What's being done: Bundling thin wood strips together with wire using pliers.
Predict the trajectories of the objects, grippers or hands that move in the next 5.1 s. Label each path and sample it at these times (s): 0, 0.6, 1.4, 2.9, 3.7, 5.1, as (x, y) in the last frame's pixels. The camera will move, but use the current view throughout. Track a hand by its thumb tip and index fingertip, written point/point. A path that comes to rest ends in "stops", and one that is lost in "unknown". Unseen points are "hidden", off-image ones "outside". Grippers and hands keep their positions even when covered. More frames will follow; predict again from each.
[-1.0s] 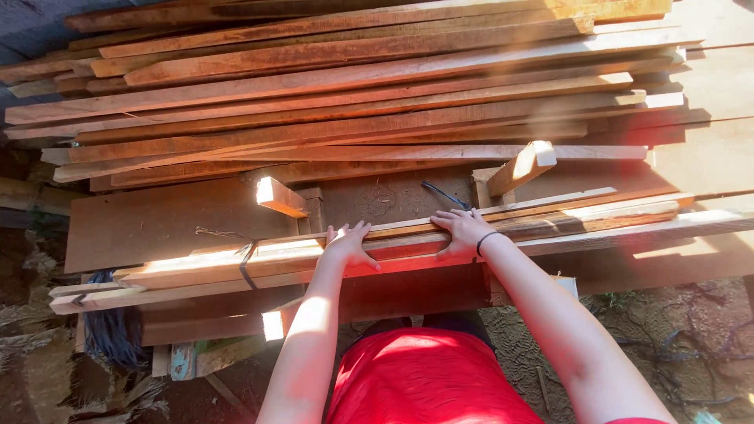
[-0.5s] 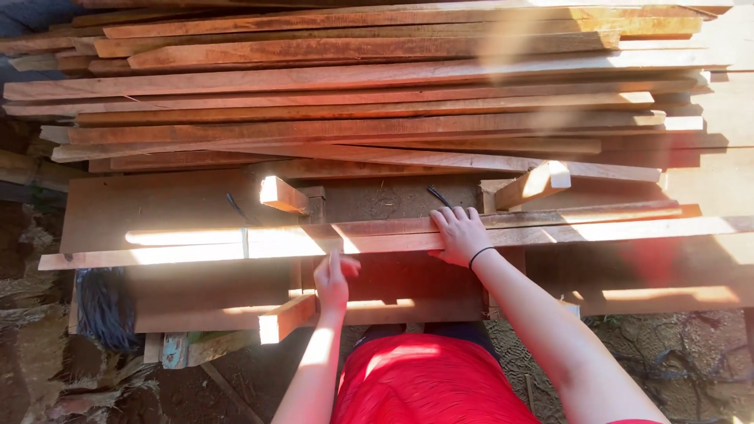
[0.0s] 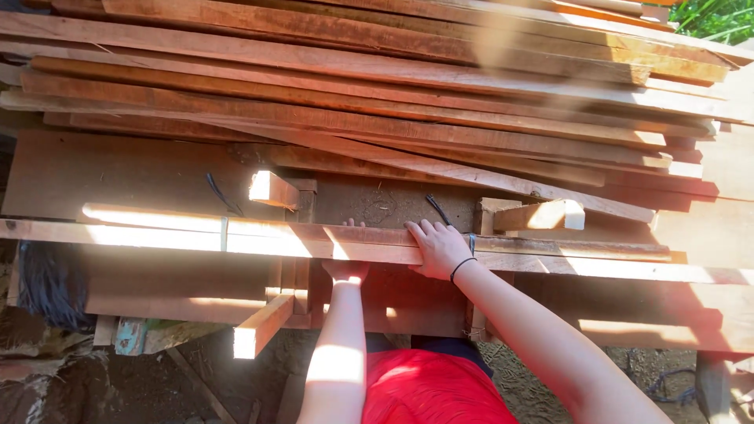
tied bundle of thin wood strips: (377, 245) (362, 263) (379, 242) (388, 242) (378, 259) (391, 260)
left hand: (333, 249)/(349, 238) (320, 284)/(342, 274) (322, 248)/(339, 247) (328, 267)/(355, 256) (332, 276)/(346, 262) (297, 284)/(315, 280)
right hand: (415, 270)/(411, 223) (427, 285)/(420, 241) (412, 232)/(427, 230) (440, 269)/(428, 221) (422, 259)/(428, 239) (539, 229)/(549, 245)

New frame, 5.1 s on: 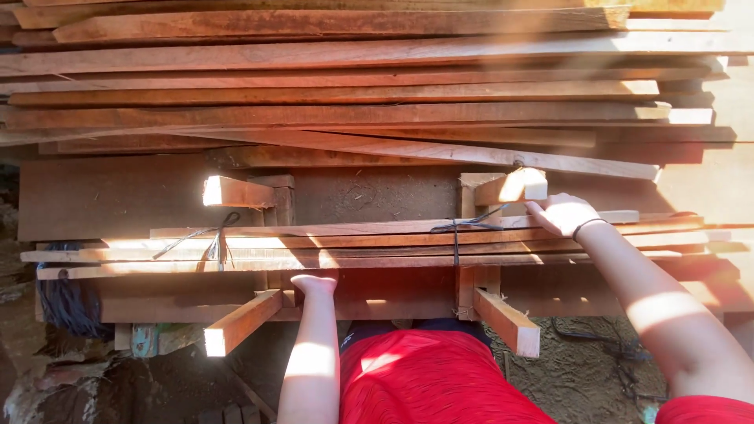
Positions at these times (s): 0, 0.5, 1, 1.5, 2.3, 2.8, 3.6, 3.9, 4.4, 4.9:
tied bundle of thin wood strips: (375, 247) (381, 252) (403, 265) (405, 337) outside outside outside outside outside outside
left hand: (286, 278)/(307, 272) (325, 221)/(317, 243) (297, 253)/(300, 251) (243, 370)/(264, 299) outside outside outside outside outside outside
right hand: (524, 204)/(540, 219) (521, 221)/(528, 219) (560, 231)/(563, 237) (644, 307)/(619, 280) outside outside outside outside outside outside

